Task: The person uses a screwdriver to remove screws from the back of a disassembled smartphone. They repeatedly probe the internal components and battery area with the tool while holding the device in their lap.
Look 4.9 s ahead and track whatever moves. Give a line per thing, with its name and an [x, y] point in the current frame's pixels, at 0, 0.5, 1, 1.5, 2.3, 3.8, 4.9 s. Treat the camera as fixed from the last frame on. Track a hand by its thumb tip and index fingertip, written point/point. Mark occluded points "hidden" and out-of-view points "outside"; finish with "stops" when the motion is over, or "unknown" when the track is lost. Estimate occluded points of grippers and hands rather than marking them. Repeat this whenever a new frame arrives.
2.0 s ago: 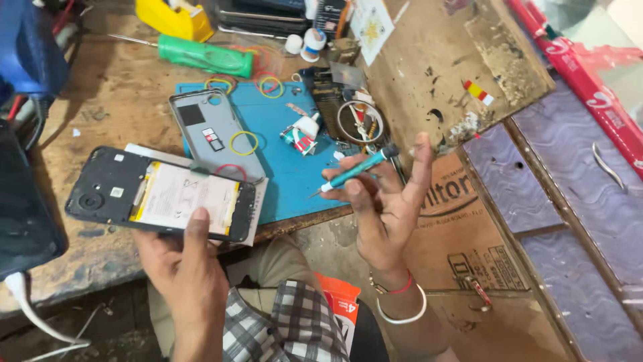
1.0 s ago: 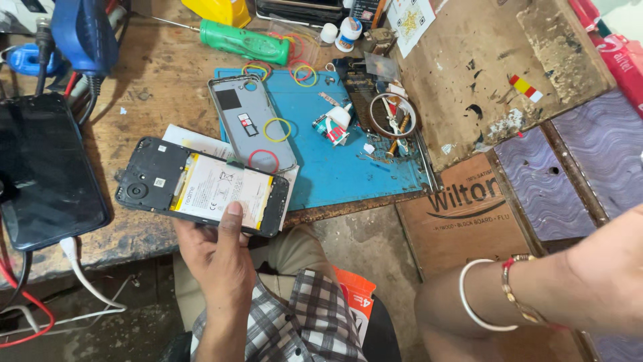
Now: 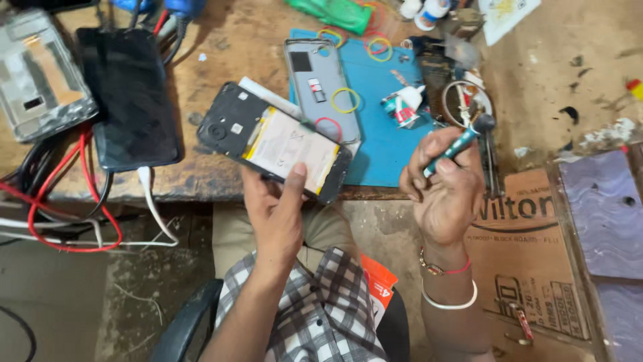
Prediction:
opened black smartphone with exposed battery: [274, 143] [266, 135] [263, 133] [264, 135] [268, 126] outside [243, 73]
teal precision screwdriver: [454, 149] [395, 131] [384, 135] [377, 146] [374, 131] hidden [623, 136]
left hand: [298, 165]/[268, 138] [296, 160]/[262, 130] [293, 157]/[258, 126] [293, 158]/[260, 128] [296, 152]/[262, 122] outside [255, 109]/[241, 45]
right hand: [453, 159]/[435, 153] [388, 136]/[464, 115] [379, 142]/[445, 116] [358, 145]/[429, 130] [361, 133]/[419, 114] outside [642, 149]/outside

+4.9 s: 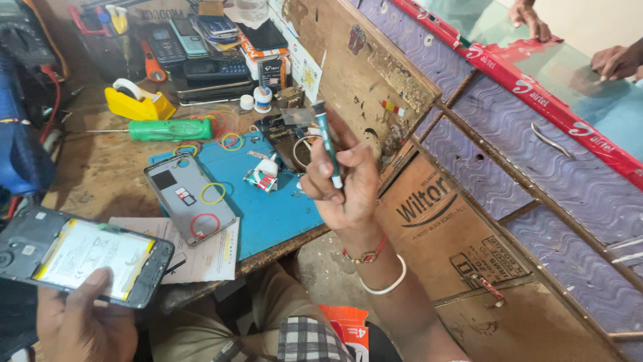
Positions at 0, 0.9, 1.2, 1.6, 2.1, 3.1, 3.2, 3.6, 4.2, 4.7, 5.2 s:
opened black smartphone with exposed battery: [78, 257] [92, 268] [98, 266] [102, 262] [89, 269] [107, 283] [108, 282] [109, 281] [101, 289] stops
teal precision screwdriver: [330, 151] [351, 67] [362, 58] [357, 65] [510, 91] [199, 251] [196, 252] [199, 257] [196, 236] [197, 238] [181, 239]
left hand: [100, 276]/[72, 239] [111, 280]/[91, 245] [119, 279]/[98, 258] [121, 277]/[95, 243] [111, 281]/[86, 249] [138, 287]/[96, 273] [139, 288]/[95, 273] [141, 288]/[101, 272] [133, 291]/[90, 282] [136, 287]/[92, 279] [136, 289]/[97, 279]
right hand: [346, 150]/[324, 108] [362, 45]/[334, 28] [373, 45]/[344, 24] [368, 46]/[333, 26] [536, 72]/[510, 46] [186, 262]/[217, 210] [186, 263]/[214, 214] [188, 265]/[203, 228] [185, 248]/[215, 198] [189, 249]/[218, 205] [175, 254]/[185, 207]

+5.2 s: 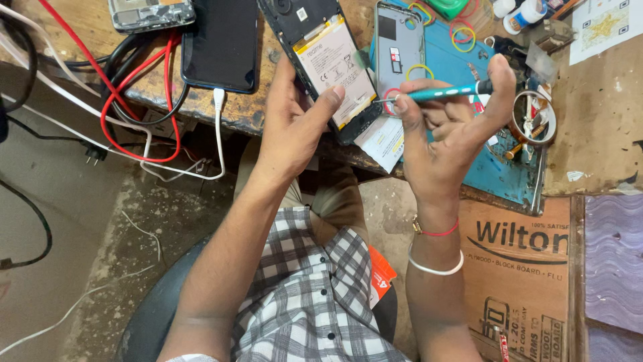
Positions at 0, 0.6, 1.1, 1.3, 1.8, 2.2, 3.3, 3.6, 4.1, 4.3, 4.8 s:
opened black smartphone with exposed battery: [321, 60] [313, 59] [315, 56] [314, 57] [309, 55] [313, 55] [317, 61] [317, 60] [318, 61] [324, 59] [328, 67]
teal precision screwdriver: [434, 94] [433, 118] [433, 121] [425, 115] [422, 107] [435, 111] [449, 50] [442, 39] [419, 43] [417, 38] [425, 33]
left hand: [338, 92]/[322, 46] [334, 86]/[311, 41] [335, 86]/[313, 41] [335, 88]/[313, 43] [329, 87]/[308, 40] [333, 85]/[313, 39] [323, 88]/[311, 37] [323, 89]/[308, 35] [325, 90]/[312, 35] [330, 87]/[318, 33] [330, 92]/[323, 42]
right hand: [401, 98]/[496, 72] [398, 121]/[497, 109] [396, 122]/[499, 109] [391, 123]/[487, 97] [389, 123]/[487, 80] [405, 118]/[510, 93] [413, 69]/[446, 52] [415, 61]/[442, 44] [405, 59]/[421, 35] [406, 61]/[424, 35] [414, 49]/[429, 28]

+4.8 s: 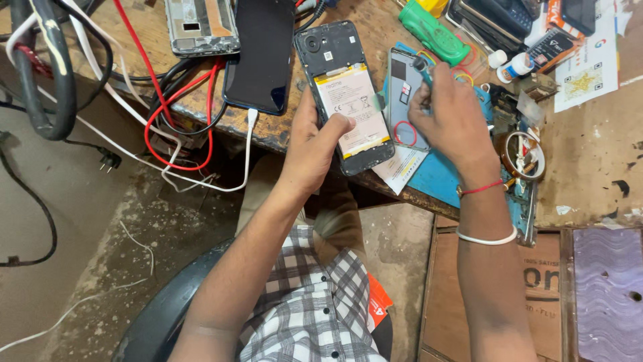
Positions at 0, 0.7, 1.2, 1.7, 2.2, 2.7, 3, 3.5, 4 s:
opened black smartphone with exposed battery: [345, 99] [396, 216] [408, 257] [407, 262] [409, 261] [410, 260] [413, 259] [413, 259] [400, 234]
teal precision screwdriver: [427, 77] [492, 180] [482, 230] [467, 220] [471, 227] [522, 204] [504, 201] [501, 204] [441, 158]
left hand: [345, 120]/[341, 78] [388, 235]/[406, 192] [406, 274]/[424, 220] [406, 281]/[421, 219] [410, 278]/[428, 221] [408, 277]/[428, 229] [409, 278]/[430, 226] [408, 278]/[430, 225] [397, 246]/[409, 201]
right hand: [418, 89]/[430, 74] [435, 170]/[478, 168] [415, 209]/[464, 228] [416, 205]/[455, 207] [423, 205]/[457, 210] [478, 199]/[594, 217] [464, 198]/[585, 212] [463, 202]/[581, 217] [418, 167]/[483, 141]

